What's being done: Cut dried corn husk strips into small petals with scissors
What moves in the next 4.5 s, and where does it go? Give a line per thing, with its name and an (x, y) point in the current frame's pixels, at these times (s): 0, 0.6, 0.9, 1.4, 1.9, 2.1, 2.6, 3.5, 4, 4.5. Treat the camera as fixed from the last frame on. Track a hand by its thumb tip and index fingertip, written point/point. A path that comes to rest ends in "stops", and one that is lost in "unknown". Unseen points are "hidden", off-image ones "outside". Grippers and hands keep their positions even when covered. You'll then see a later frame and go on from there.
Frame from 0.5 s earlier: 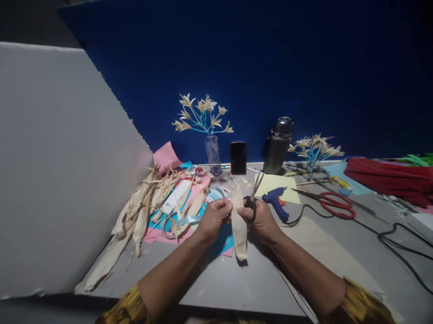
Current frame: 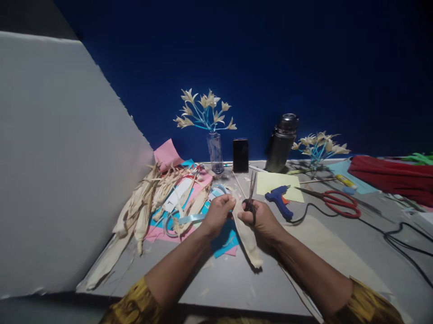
small black-handled scissors: (250, 201) (246, 207) (244, 205) (236, 215) (235, 211) (230, 224) (238, 235) stops
long dried corn husk strip: (246, 234) (251, 240) (234, 229) (241, 243) (203, 208) (208, 223) (224, 229) (214, 249) (209, 250) (210, 255)
left hand: (240, 199)/(237, 209) (213, 190)/(207, 197) (233, 212)/(233, 210) (235, 219)/(236, 220) (199, 194)/(201, 190) (206, 195)/(207, 195) (241, 213)/(234, 199) (235, 227)/(229, 230) (235, 233)/(226, 234) (235, 240)/(231, 244)
right hand: (238, 215)/(243, 210) (237, 226)/(241, 218) (234, 220)/(238, 216) (232, 228)/(232, 236) (238, 220)/(236, 218) (238, 229)/(235, 226) (244, 216)/(238, 213) (242, 221)/(238, 218) (252, 210)/(246, 209) (243, 230)/(243, 235)

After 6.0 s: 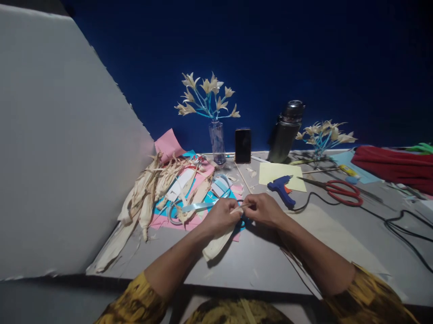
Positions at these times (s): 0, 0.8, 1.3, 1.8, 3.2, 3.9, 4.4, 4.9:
long dried corn husk strip: (220, 241) (218, 240) (220, 240) (222, 241) (221, 240) (221, 241) (235, 208) (236, 215)
left hand: (240, 213)/(235, 217) (238, 214)/(235, 216) (239, 214)/(237, 216) (239, 215)/(236, 218) (240, 216)/(235, 217) (241, 212)/(235, 214) (235, 202)/(234, 209) (243, 200)/(241, 202)
right hand: (245, 210)/(244, 212) (255, 198)/(246, 194) (251, 201)/(247, 202) (250, 204)/(248, 206) (252, 204)/(242, 196) (248, 203)/(244, 201) (242, 195)/(242, 203) (249, 196)/(252, 200)

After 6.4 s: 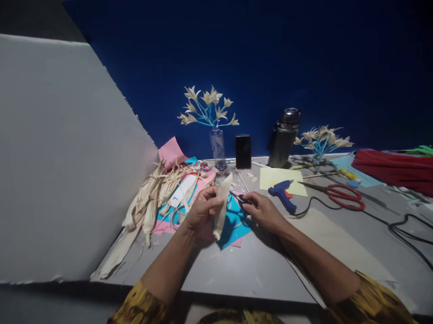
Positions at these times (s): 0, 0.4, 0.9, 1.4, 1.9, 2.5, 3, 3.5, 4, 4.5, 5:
small black-handled scissors: (241, 201) (243, 206) (244, 208) (243, 215) (244, 212) (256, 194) (256, 192) (238, 210) stops
long dried corn husk strip: (222, 205) (215, 207) (216, 210) (214, 223) (218, 234) stops
small corn husk petal piece: hidden hidden hidden hidden (221, 194) (240, 201) (241, 204) (227, 191) stops
left hand: (223, 199)/(220, 199) (227, 197)/(221, 201) (229, 201)/(224, 203) (229, 199)/(226, 203) (223, 190)/(220, 192) (242, 207)/(238, 205) (239, 208)/(235, 207) (228, 193)/(224, 197) stops
right hand: (244, 206)/(243, 203) (244, 222)/(245, 215) (241, 221)/(250, 217) (240, 225)/(255, 224) (246, 221)/(255, 221) (245, 208)/(248, 204) (245, 205)/(248, 206) (230, 219)/(242, 227) (231, 218)/(243, 229) (231, 220)/(244, 231) (230, 223)/(244, 233)

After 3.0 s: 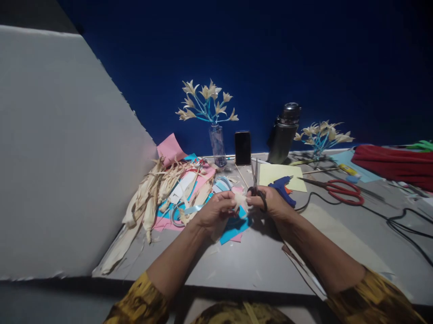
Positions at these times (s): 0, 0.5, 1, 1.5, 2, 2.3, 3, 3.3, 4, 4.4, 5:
small black-handled scissors: (256, 188) (238, 206) (238, 206) (238, 207) (238, 207) (238, 208) (254, 190) (260, 187) (253, 192) (245, 197) (252, 191)
small corn husk petal piece: (240, 200) (226, 187) (227, 188) (226, 189) (224, 189) (223, 189) (239, 206) (235, 201) (238, 199) (231, 193) (230, 196)
left hand: (238, 204)/(234, 203) (228, 189)/(224, 193) (230, 190)/(224, 195) (228, 190)/(222, 194) (227, 191)/(222, 195) (225, 192)/(220, 195) (241, 208)/(235, 210) (232, 199)/(228, 203) (240, 197)/(236, 199) (234, 196)/(229, 197) (230, 198)/(227, 188)
right hand: (245, 201)/(248, 202) (230, 215)/(242, 222) (230, 214)/(243, 224) (231, 216)/(244, 226) (230, 219)/(244, 228) (230, 220)/(244, 230) (241, 208)/(243, 201) (245, 200)/(249, 197) (237, 202)/(242, 202) (236, 204)/(239, 211) (247, 203)/(253, 209)

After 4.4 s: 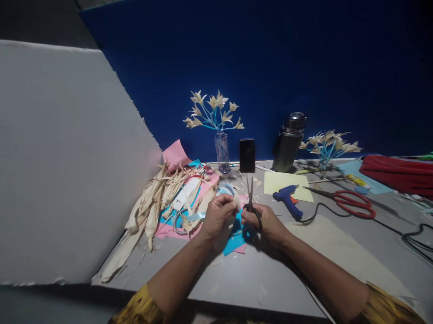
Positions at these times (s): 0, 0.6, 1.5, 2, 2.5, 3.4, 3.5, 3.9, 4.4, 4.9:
small black-handled scissors: (250, 206) (257, 200) (255, 224) (255, 224) (261, 197) (252, 201) (247, 205) (242, 213) stops
small corn husk petal piece: (236, 202) (235, 204) (234, 215) (235, 215) (238, 204) (238, 204) (236, 201) (232, 196) (233, 199) (232, 200)
left hand: (239, 204)/(234, 205) (235, 206)/(232, 196) (235, 219)/(238, 198) (235, 220)/(238, 200) (240, 206)/(236, 197) (242, 206)/(236, 207) (240, 205)/(234, 205) (237, 202)/(230, 202) stops
right hand: (241, 213)/(244, 220) (253, 212)/(258, 219) (261, 243)/(276, 244) (260, 245)/(274, 245) (250, 212)/(253, 209) (244, 209)/(246, 216) (241, 214)/(245, 223) (237, 222)/(248, 232) (236, 224)/(248, 233) (236, 225)/(249, 234)

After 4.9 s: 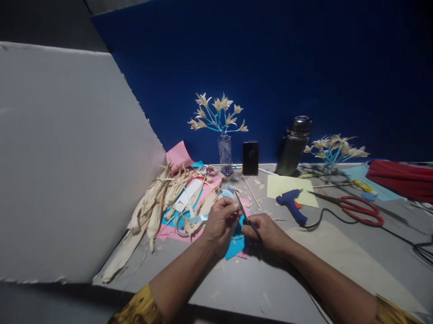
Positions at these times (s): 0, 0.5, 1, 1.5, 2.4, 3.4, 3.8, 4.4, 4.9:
small black-handled scissors: (246, 218) (246, 218) (246, 218) (247, 218) (261, 205) hidden hidden (261, 200) (259, 201)
small corn husk petal piece: (235, 203) (236, 204) (234, 205) (235, 204) (248, 223) (238, 200) (236, 199) (245, 210) (244, 210)
left hand: (241, 206)/(233, 207) (241, 207)/(232, 208) (237, 209)/(230, 209) (238, 209)/(232, 209) (252, 226)/(246, 226) (241, 205)/(236, 206) (240, 203)/(236, 205) (247, 211)/(240, 215) (247, 211)/(241, 215)
right hand: (239, 229)/(252, 238) (239, 231)/(251, 241) (242, 232)/(255, 242) (242, 228)/(253, 242) (248, 221)/(251, 215) unknown

